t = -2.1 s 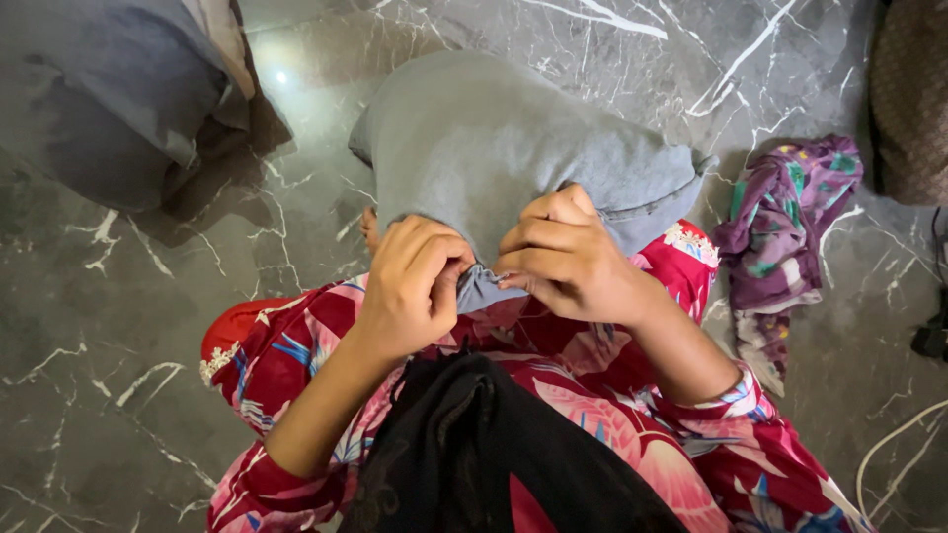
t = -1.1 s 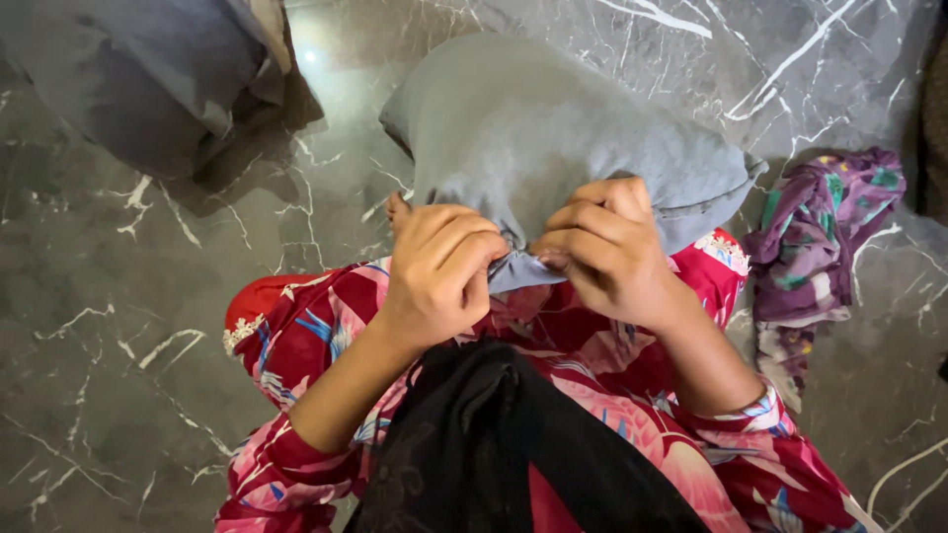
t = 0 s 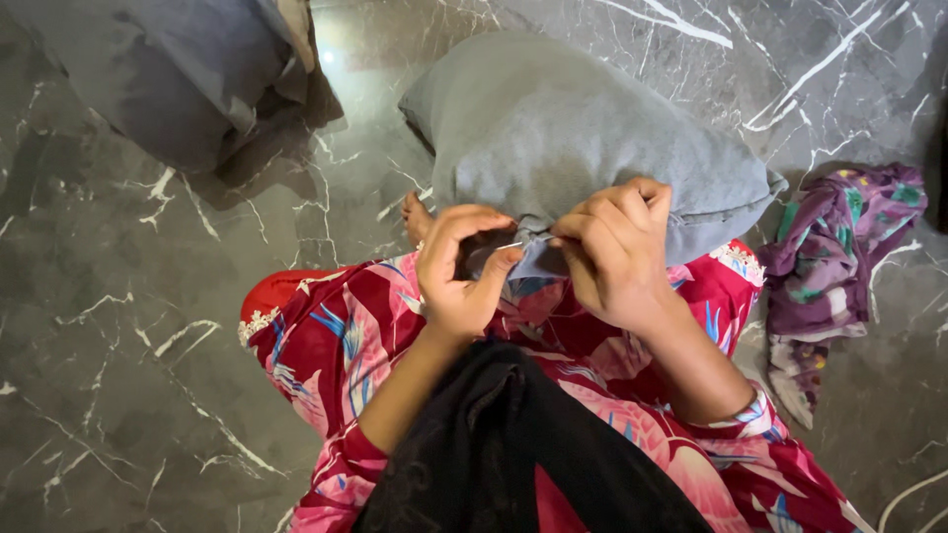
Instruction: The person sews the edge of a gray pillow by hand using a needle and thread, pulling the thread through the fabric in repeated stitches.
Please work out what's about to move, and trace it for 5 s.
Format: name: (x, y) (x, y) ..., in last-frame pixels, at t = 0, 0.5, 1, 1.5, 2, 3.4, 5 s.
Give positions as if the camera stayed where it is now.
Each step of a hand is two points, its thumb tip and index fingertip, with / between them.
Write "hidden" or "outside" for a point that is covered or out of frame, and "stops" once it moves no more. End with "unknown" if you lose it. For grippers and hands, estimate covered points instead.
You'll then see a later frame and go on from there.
light gray pillow: (566, 145) (573, 142) (597, 187) (595, 190) (599, 191) (596, 191) (604, 195)
sewing needle with white thread: (515, 246) (537, 237) (551, 271) (548, 268) (546, 265) (559, 246) (418, 251)
left hand: (521, 244)/(499, 222) (533, 237)/(528, 229) (557, 267)/(548, 266) (566, 274)/(559, 271) (527, 263)/(504, 274) (522, 278)/(522, 256) (389, 275)/(399, 243)
right hand: (554, 238)/(559, 229) (552, 238)/(558, 226) (577, 287)/(591, 277) (581, 256)/(597, 248) (566, 264)/(580, 253) (577, 248)/(590, 242) (622, 221)/(636, 223)

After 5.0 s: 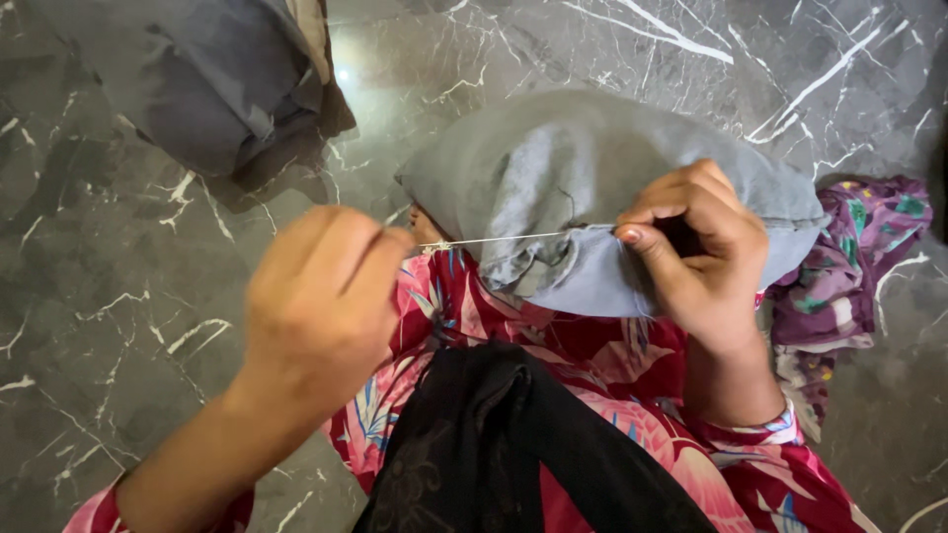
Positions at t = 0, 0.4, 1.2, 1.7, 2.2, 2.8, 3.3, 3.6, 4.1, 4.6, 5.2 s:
light gray pillow: (604, 195) (601, 193) (599, 191) (598, 191) (602, 185) (607, 182) (601, 187) (614, 184) (592, 172) (587, 174) (579, 159)
sewing needle with white thread: (422, 246) (158, 220) (273, 260) (340, 284) (545, 224) (449, 233) (312, 263) (240, 280) hidden hidden (300, 352)
left hand: (394, 269)/(404, 237) (120, 305)/(145, 280) unknown
right hand: (622, 222)/(636, 223) (617, 225)/(629, 222) (623, 208)/(629, 205) (614, 207)/(620, 206) (614, 212)/(619, 207) (616, 207)/(618, 206) (626, 215)/(624, 198) (618, 216)/(625, 203) (616, 216)/(631, 190) (649, 195)/(662, 187) (697, 172)/(696, 154)

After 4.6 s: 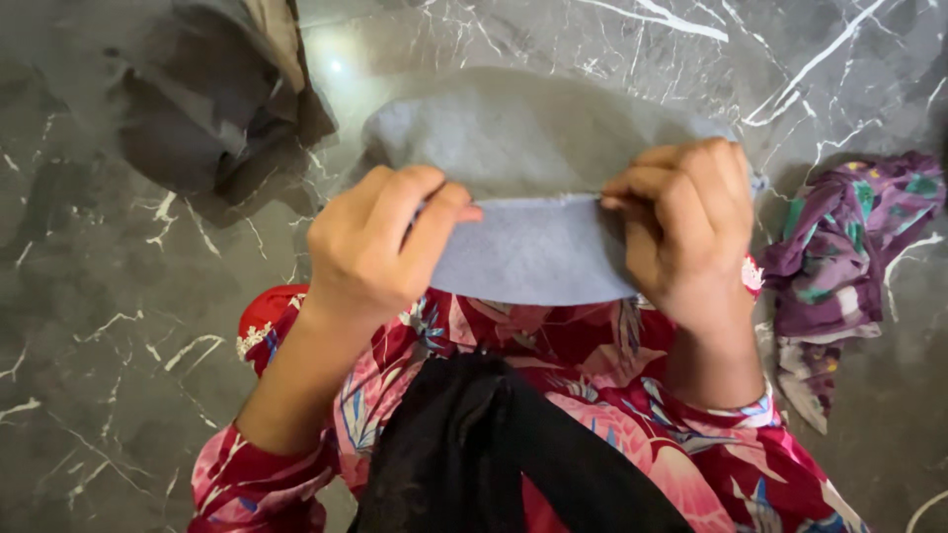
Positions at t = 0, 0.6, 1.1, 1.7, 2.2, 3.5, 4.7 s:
light gray pillow: (548, 178) (546, 159) (546, 146) (554, 189) (535, 185) stops
sewing needle with white thread: hidden (268, 369) (360, 239) (407, 268) (403, 260) (423, 264) (452, 292)
left hand: (477, 206)/(452, 193) (239, 381)/(234, 384) (347, 244)/(311, 207) (373, 193)/(383, 168) (354, 251)/(360, 211) (317, 230)/(321, 213) (375, 244)/(355, 236)
right hand: (616, 195)/(626, 188) (667, 168)/(663, 151) (665, 166)/(657, 146) (458, 285)/(431, 256) (461, 268)/(405, 247) (451, 233)/(419, 203) (490, 247)/(448, 240)

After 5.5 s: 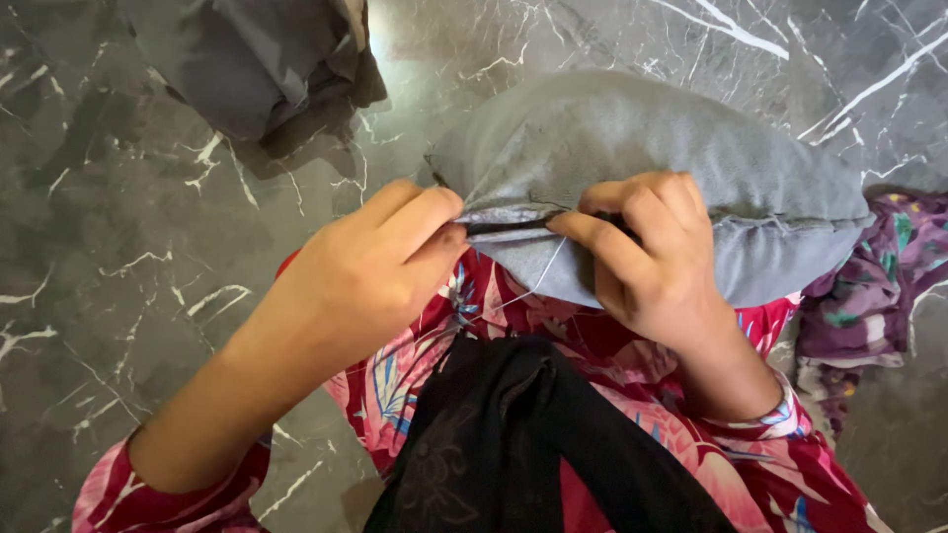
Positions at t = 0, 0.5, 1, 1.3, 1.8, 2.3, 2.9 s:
sewing needle with white thread: (536, 278) (535, 288) (537, 293) (542, 293) (537, 298) (512, 239) (560, 238)
left hand: (451, 257)/(447, 240) (438, 276)/(460, 246) (431, 281)/(449, 251) (438, 279)/(451, 259) (434, 271)/(455, 239) (506, 283)/(507, 240) (543, 251)/(554, 228)
right hand: (590, 241)/(563, 214) (585, 243)/(577, 228) (597, 251)/(577, 235) (599, 234)/(592, 228) (595, 236)/(580, 215) (596, 235)/(581, 217) (598, 244)/(585, 221)

